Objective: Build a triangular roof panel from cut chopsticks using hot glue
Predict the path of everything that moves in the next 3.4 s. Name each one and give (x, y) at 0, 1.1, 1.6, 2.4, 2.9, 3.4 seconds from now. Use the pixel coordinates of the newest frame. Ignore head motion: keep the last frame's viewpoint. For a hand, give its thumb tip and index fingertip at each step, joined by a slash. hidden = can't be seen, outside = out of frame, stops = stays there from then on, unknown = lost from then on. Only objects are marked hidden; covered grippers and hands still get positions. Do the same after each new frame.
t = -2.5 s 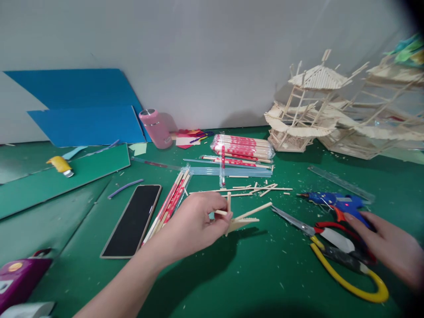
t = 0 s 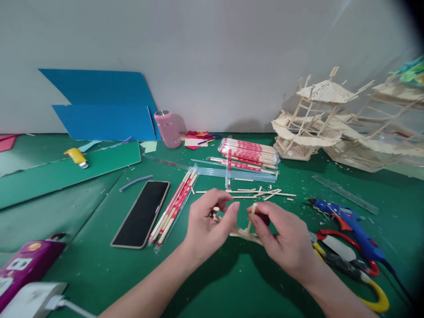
left hand: (235, 204)/(234, 204) (243, 263)/(246, 254) (238, 258)/(245, 247) (248, 299)/(245, 247) (248, 264)/(247, 238) (244, 260)/(248, 237)
right hand: (253, 219)/(249, 215) (272, 252)/(267, 251) (267, 244)/(263, 246) (270, 247)/(264, 247) stops

